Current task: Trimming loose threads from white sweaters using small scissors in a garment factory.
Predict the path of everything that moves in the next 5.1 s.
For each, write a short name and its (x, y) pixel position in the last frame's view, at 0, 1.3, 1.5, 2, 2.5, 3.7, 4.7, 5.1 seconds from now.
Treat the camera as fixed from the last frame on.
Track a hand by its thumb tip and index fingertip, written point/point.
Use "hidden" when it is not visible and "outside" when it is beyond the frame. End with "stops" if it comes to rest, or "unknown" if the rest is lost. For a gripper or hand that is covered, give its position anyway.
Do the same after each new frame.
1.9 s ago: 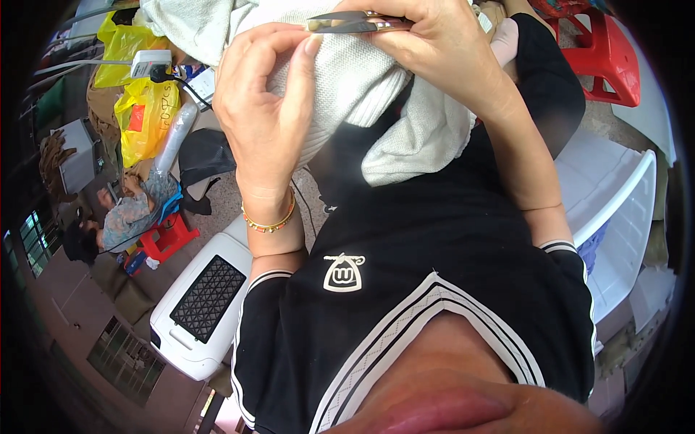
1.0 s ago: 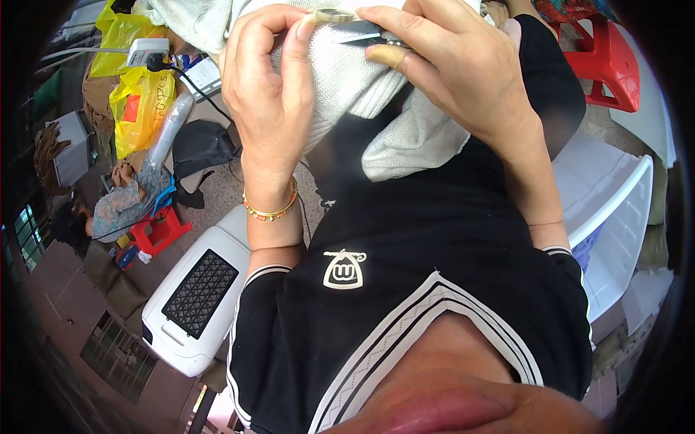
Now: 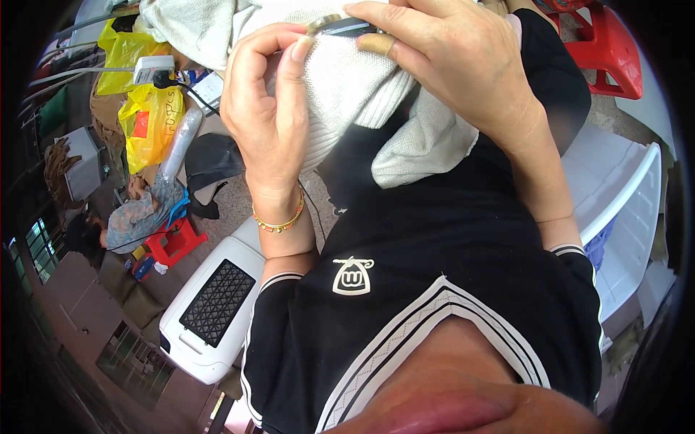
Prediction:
small black thread snips: (358, 27) (355, 61) (343, 71) (374, 91) (363, 55) (373, 48) (366, 51) (363, 51)
white buttoned knit sweater: (356, 92) (330, 102) (326, 107) (328, 120) (340, 106) (365, 100) (372, 105) (374, 102)
left hand: (304, 44)/(298, 39) (261, 112)/(246, 93) (281, 111)/(258, 89) (274, 122)/(257, 80) (277, 106)/(242, 64) (317, 79)/(298, 38) (340, 81)/(312, 33) (344, 78)/(311, 34)
right hand: (373, 46)/(368, 8) (355, 81)/(321, 24) (349, 86)/(298, 49) (325, 102)/(289, 64) (329, 82)/(310, 56) (388, 68)/(357, 26) (388, 63)/(354, 30) (374, 68)/(357, 20)

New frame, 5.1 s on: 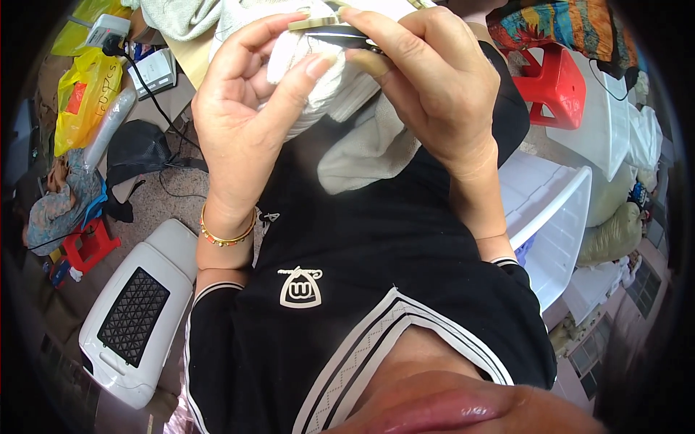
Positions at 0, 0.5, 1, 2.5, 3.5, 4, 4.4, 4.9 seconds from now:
small black thread snips: (350, 38) (356, 46) (419, 46) hidden (520, 75) (450, 117) (449, 109) (454, 100)
white buttoned knit sweater: (342, 92) (349, 97) (294, 81) (321, 48) (352, 40) (336, 68) (342, 77) (338, 46)
left hand: (315, 63)/(295, 13) (312, 67)/(294, 14) (124, 126)/(121, 100) (68, 148)/(61, 139) (52, 117)/(48, 107) (93, 92)/(88, 82) (95, 105)/(85, 98) (175, 82)/(159, 52)
right hand: (353, 58)/(357, 7) (350, 43)/(362, 20) (395, 59)/outside (420, 15)/outside (507, 59)/(528, 54) (453, 106)/(464, 106) (444, 101)/(462, 86) (452, 95)/(469, 76)

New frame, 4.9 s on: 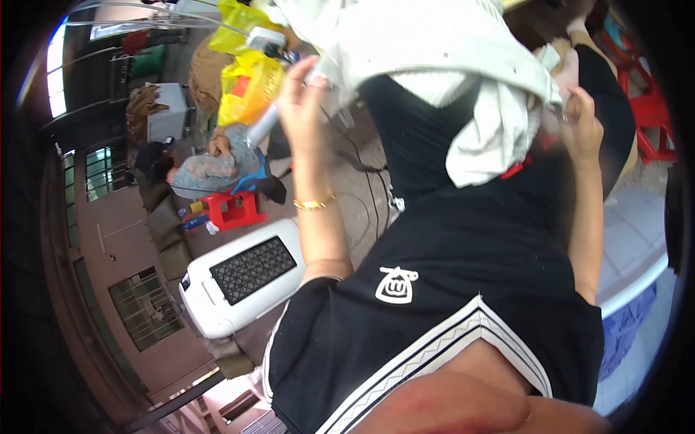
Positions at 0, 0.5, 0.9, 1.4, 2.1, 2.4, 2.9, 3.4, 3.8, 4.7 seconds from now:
small black thread snips: (565, 111) (537, 73) (488, 26) hidden hidden (648, 146) (632, 133) (625, 133) hidden hidden
white buttoned knit sweater: (445, 60) (486, 46) (419, 24) hidden (600, 105) hidden hidden hidden hidden hidden
white buttoned knit sweater: hidden outside outside outside outside outside outside outside outside (407, 39)
left hand: (324, 82)/(311, 62) (454, 70)/(427, 2) outside (510, 108)/outside (636, 73)/(629, 68) unknown
right hand: (564, 107)/(569, 81) (594, 93)/(589, 89) (459, 49)/outside unknown

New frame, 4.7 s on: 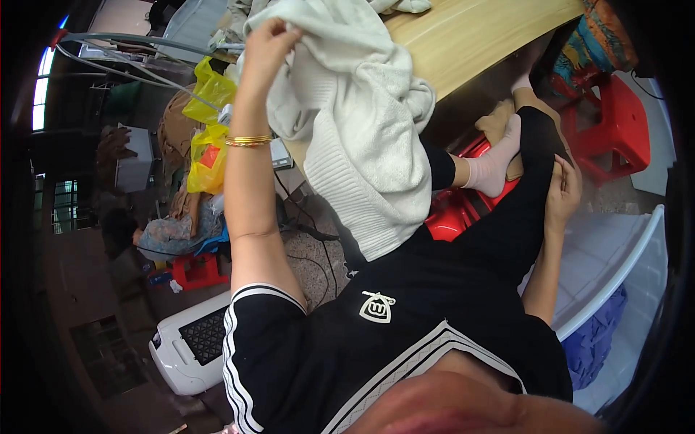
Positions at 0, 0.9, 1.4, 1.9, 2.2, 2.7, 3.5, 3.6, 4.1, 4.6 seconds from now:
small black thread snips: hidden (434, 112) hidden hidden hidden (623, 125) (416, 121) (413, 121) (398, 114) (393, 116)
white buttoned knit sweater: (358, 130) (332, 164) (377, 186) (426, 168) (428, 156) (399, 147) (374, 181) (375, 179) stops
left hand: (298, 30)/(295, 32) (158, 96)/(171, 80) (330, 93)/(332, 65) (348, 91)/(343, 64) (300, 35)/(291, 13) (174, 56)/(196, 31) (355, 137)/(360, 90) (354, 135)/(358, 89) (361, 130)/(356, 84) (361, 128)/(350, 83)
right hand: (559, 165)/(559, 154) (416, 113)/(407, 105) (457, 97)/(443, 82) (588, 171)/(593, 147) (623, 232)/(631, 197) (613, 105)/(612, 90) (389, 125)/(372, 83) (386, 126)/(370, 87) (387, 133)/(380, 88) (397, 133)/(381, 101)

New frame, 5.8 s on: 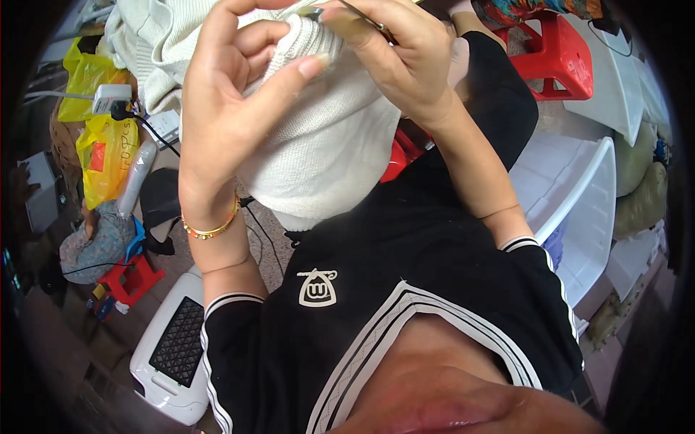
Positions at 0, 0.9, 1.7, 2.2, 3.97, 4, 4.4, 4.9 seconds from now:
small black thread snips: (371, 22) (359, 39) (339, 34) (341, 33) hidden hidden (342, 97) (342, 69)
white buttoned knit sweater: (320, 125) (314, 111) (313, 111) (314, 112) (321, 125) (315, 129) (311, 146) (316, 137)
left hand: (299, 51)/outside (267, 21)/(279, 6) (275, 24)/(288, 11) (276, 23)/(289, 11) (254, 104)/(254, 68) (255, 106)/(255, 74) (260, 94)/(265, 71) (265, 84)/(268, 72)
right hand: (319, 22)/outside (342, 60)/(346, 3) (342, 57)/(335, 2) (344, 56)/(335, 4) (382, 4)/(383, 11) (371, 5)/(374, 7) (326, 100)/(313, 55) (313, 75)/(295, 53)

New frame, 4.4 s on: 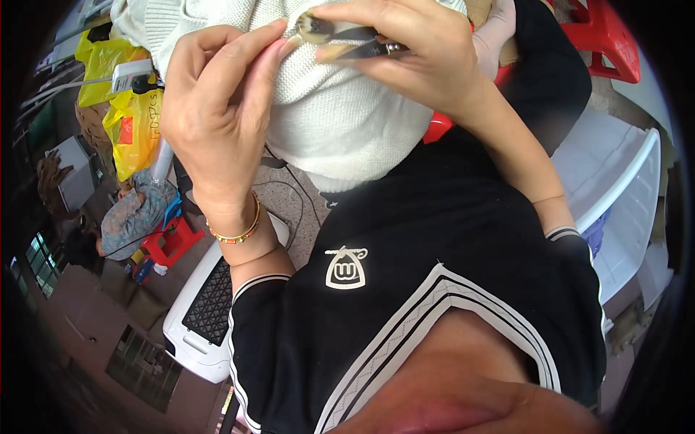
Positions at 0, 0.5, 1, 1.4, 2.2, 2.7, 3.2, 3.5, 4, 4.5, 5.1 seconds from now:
small black thread snips: (369, 42) (368, 14) (382, 1) (388, 21) (374, 12) (359, 20) (343, 18) (364, 12) (381, 27) outside (333, 39)
white buttoned knit sweater: (337, 98) (343, 88) (355, 86) (346, 89) (344, 90) (347, 85) (342, 87) (315, 91) (318, 97) (330, 91) (322, 105)
left hand: (277, 46)/(277, 21) (281, 35)/(280, 21) (297, 38)/(294, 30) (288, 34)/(283, 29) (291, 34)/(287, 29) (299, 32)/(292, 26) (304, 43)/(303, 32) (173, 82)/(174, 52) (211, 93)/(209, 66) (250, 85)/(227, 58) (268, 69)/(255, 54)
right hand: (352, 48)/outside (336, 22)/(311, 1) (325, 6)/(321, 11) (368, 46)/outside (352, 36)/outside (362, 42)/outside (349, 36)/outside (363, 34)/outside (358, 51)/(351, 14) (367, 5)/outside (347, 67)/(325, 7)

